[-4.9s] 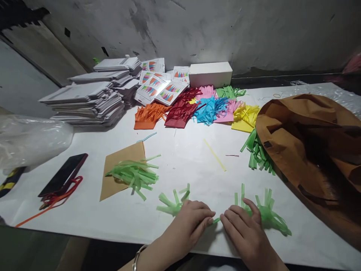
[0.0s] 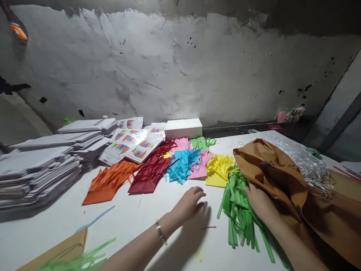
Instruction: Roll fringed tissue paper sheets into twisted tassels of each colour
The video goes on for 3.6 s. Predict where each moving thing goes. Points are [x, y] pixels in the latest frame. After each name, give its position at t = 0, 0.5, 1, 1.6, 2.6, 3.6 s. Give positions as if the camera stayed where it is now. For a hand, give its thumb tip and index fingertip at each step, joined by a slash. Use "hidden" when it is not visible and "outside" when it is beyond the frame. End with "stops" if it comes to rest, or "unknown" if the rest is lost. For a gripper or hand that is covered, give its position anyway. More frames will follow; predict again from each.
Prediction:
brown fabric bag: [285, 192] [273, 181] stops
left hand: [203, 203]/[207, 197] [210, 184]/[210, 185] [208, 182]/[206, 182] [210, 185]/[209, 183] stops
right hand: [246, 186]/[245, 179] [211, 187]/[212, 182] [213, 183]/[214, 180] [206, 185]/[199, 176] [216, 188]/[215, 190] [212, 187]/[214, 187]

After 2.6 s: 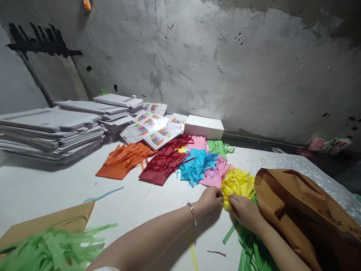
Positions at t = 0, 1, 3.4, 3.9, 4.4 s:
stack of yellow fringed tissue: [237, 187] [237, 185] [245, 174] [244, 179] [244, 179]
left hand: [226, 200]/[223, 196] [225, 200]/[222, 197] [271, 212]/[259, 192] unknown

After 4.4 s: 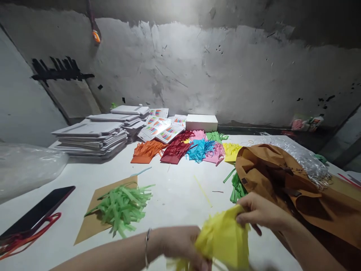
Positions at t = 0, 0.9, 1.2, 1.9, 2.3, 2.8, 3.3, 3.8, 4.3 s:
yellow fringed tissue sheet: [225, 237] [195, 238] [196, 236] [194, 243] [196, 236] [193, 231] [192, 231] stops
yellow fringed tissue sheet: [225, 242] [196, 247] [198, 245] [195, 258] stops
left hand: outside/[203, 268] [179, 257]/[183, 252] [177, 257]/[181, 250] [184, 267]/[191, 268] [182, 236]/[181, 245] [183, 228]/[181, 234] [189, 243]/[186, 250] [181, 226]/[178, 235] [183, 222]/[180, 230]
right hand: [236, 220]/[240, 225] [225, 266]/[224, 243] [230, 264]/[221, 245] [206, 253]/[201, 255] [205, 228]/[210, 244] [200, 235]/[197, 235] [197, 241]/[192, 240] [207, 227]/[209, 237] [205, 227]/[201, 225]

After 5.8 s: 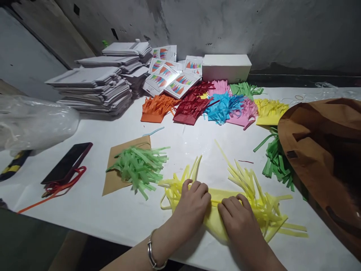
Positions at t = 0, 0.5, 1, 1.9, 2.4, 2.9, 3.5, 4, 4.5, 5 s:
yellow fringed tissue sheet: [215, 200] [214, 200] [218, 202] [224, 201] [269, 231] outside outside [352, 264] [342, 257] [320, 258]
yellow fringed tissue sheet: [215, 224] [215, 224] [215, 224] [215, 224] [230, 208] [224, 205] stops
brown fabric bag: [324, 158] [324, 158] [324, 158] [324, 158] [324, 158] [324, 158] [324, 158] [313, 169] [321, 173] [337, 171]
left hand: [203, 199]/[206, 205] [208, 201]/[208, 205] [206, 199]/[207, 206] [219, 209]/[216, 212] [208, 209]/[209, 189] outside outside outside outside [353, 246]/[319, 244]
right hand: [226, 208]/[219, 214] [220, 202]/[218, 213] [234, 203]/[229, 206] [233, 196]/[228, 205] unknown

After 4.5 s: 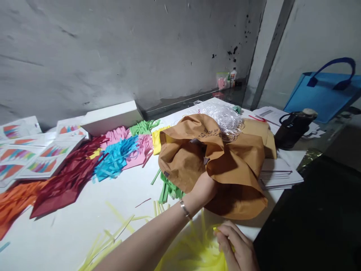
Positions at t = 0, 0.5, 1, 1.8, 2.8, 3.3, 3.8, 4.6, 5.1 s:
yellow fringed tissue sheet: [208, 250] outside outside outside outside stops
yellow fringed tissue sheet: [107, 252] [107, 252] [107, 252] [107, 252] [107, 252] outside outside outside outside
brown fabric bag: [213, 166] [182, 168] stops
left hand: [227, 176]/[224, 180] outside outside outside unknown
right hand: [221, 234]/[215, 238] outside outside outside outside outside outside outside outside

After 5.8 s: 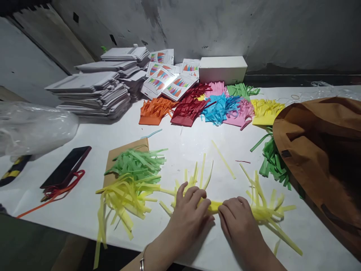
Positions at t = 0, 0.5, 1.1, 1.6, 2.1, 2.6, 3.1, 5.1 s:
yellow fringed tissue sheet: [215, 207] [218, 211] [217, 209] [212, 213] [220, 212] [221, 212] [233, 229] outside
brown fabric bag: [322, 156] [322, 156] [322, 156] [322, 156] [322, 156] [322, 156] [322, 156] outside
left hand: [208, 207]/[208, 207] [203, 208]/[205, 216] [203, 207]/[208, 211] [207, 210]/[209, 216] [204, 209]/[208, 215] [213, 211]/[213, 217] [233, 230]/[236, 232] [331, 201]/[335, 208]
right hand: [222, 211]/[217, 216] [237, 214]/[231, 216] [230, 208]/[225, 212] [220, 215]/[217, 224] [239, 210]/[233, 215] [233, 214]/[227, 219] [247, 237]/[233, 228] outside

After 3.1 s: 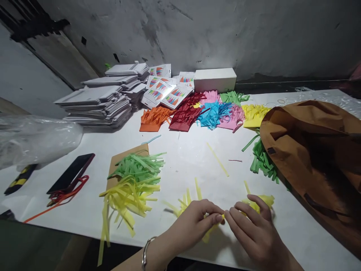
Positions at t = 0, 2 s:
yellow fringed tissue sheet: [223, 217] outside
brown fabric bag: [315, 160] outside
left hand: [224, 218]/[227, 221] [313, 191]/[317, 197]
right hand: [234, 221]/[223, 216] outside

